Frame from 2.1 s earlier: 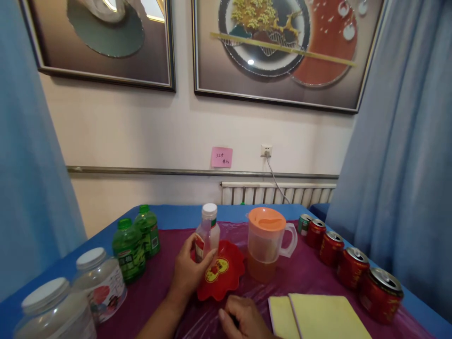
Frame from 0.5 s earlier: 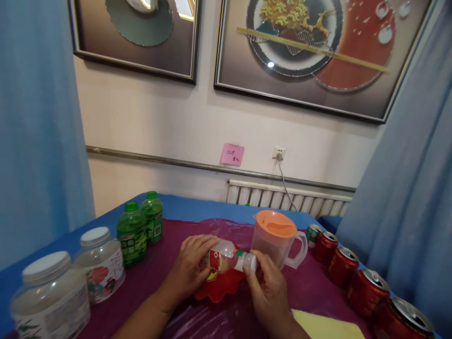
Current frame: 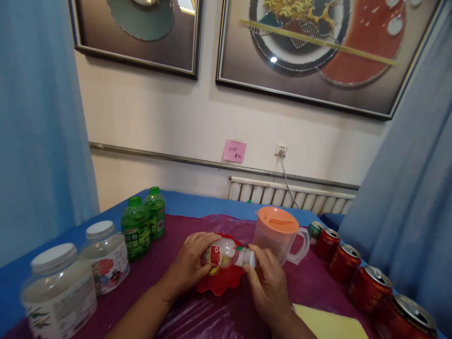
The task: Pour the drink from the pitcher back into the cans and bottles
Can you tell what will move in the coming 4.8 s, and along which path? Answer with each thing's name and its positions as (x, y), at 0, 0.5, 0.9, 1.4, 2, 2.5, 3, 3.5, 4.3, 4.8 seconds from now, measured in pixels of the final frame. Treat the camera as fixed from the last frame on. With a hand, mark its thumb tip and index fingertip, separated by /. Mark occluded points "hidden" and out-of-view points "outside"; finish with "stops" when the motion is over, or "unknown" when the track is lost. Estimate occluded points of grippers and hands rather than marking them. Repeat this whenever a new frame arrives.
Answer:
clear plastic bottle with red label: (222, 253) (222, 248) (222, 248) (222, 248) (222, 248) (222, 247) (222, 246) (215, 242) (220, 244) (219, 247)
white bottle cap: (250, 259) (249, 255) (251, 255) (251, 255) (252, 254) (255, 253) (258, 256) (238, 302) (248, 322) (248, 322)
clear pitcher with orange lid: (274, 240) (274, 240) (274, 240) (274, 240) (274, 240) (274, 240) (274, 240) (274, 240) (274, 240) (267, 245)
left hand: (207, 261)/(220, 239) (207, 255)/(219, 234) (207, 256)/(220, 234) (206, 256)/(219, 233) (206, 256)/(219, 233) (206, 256)/(218, 233) (216, 257)/(217, 233) (219, 251)/(212, 236) (221, 259)/(216, 241) (220, 260)/(215, 240)
right hand: (248, 266)/(248, 246) (250, 264)/(251, 249) (250, 263)/(254, 244) (251, 265)/(263, 238) (251, 263)/(259, 242) (255, 262)/(258, 244) (257, 264)/(257, 246) (243, 311)/(237, 288) (307, 251)/(311, 242) (294, 221)/(301, 240)

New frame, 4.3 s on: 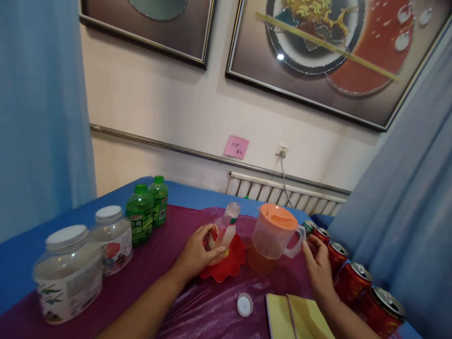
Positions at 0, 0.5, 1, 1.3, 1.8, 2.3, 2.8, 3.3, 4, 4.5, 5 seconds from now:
clear pitcher with orange lid: (271, 239) (267, 238) (277, 222) (278, 215) stops
left hand: (223, 248)/(219, 232) (222, 249)/(217, 231) (221, 252)/(217, 232) (221, 255)/(218, 233) (221, 257)/(219, 234) stops
right hand: (303, 245)/(306, 238) (293, 218)/(298, 235) (287, 186)/(299, 202) (282, 178)/(297, 191) (274, 178)/(296, 187) (271, 181)/(293, 188) (270, 179)/(293, 187) stops

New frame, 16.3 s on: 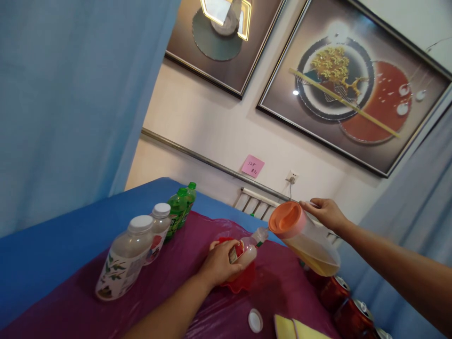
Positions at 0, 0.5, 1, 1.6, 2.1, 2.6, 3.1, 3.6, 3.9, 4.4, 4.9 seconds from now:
white bottle cap: (256, 320) (256, 320) (256, 320) (256, 320) (256, 320) (256, 320) (258, 283) (261, 247) (266, 222) (262, 225) (264, 226)
clear pitcher with orange lid: (304, 237) (304, 237) (303, 238) (299, 242) (288, 250) (307, 247) stops
left hand: (242, 268)/(242, 247) (242, 269)/(242, 248) (243, 269)/(242, 248) (243, 265)/(241, 244) (244, 259)/(238, 238) (247, 255)/(240, 237) (245, 253)/(237, 235) (242, 253)/(235, 235) (244, 258)/(238, 235) (242, 265)/(242, 240) (242, 264)/(240, 239)
right hand: (299, 203)/(319, 212) (299, 203)/(318, 212) (298, 204)/(317, 214) (306, 209)/(317, 226) (305, 236)/(308, 252) (321, 255)/(313, 260) outside/(246, 307) (261, 248)/(260, 236) (267, 223)/(272, 213) (267, 224)/(263, 217) (268, 225)/(263, 216)

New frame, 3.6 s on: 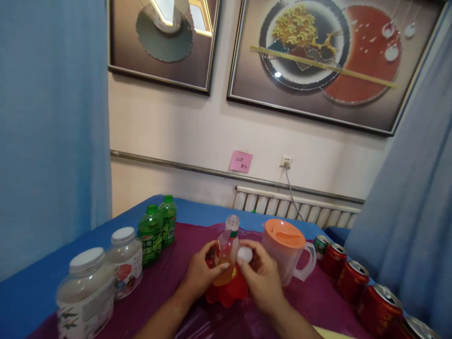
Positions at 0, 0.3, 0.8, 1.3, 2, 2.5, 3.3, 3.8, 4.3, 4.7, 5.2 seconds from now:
clear plastic bottle with red label: (227, 254) (228, 258) (230, 261) (230, 260) (232, 261) (231, 262) stops
white bottle cap: (244, 255) (247, 224) (244, 228) stops
left hand: (227, 265)/(221, 244) (229, 271)/(223, 245) (228, 279)/(227, 249) stops
right hand: (239, 259)/(237, 245) (242, 228)/(251, 213) (244, 229)/(242, 219) (245, 230)/(241, 219) (241, 233)/(243, 225) (245, 235)/(244, 221) (249, 236)/(248, 228) (248, 235)/(251, 221) (253, 232)/(250, 218) stops

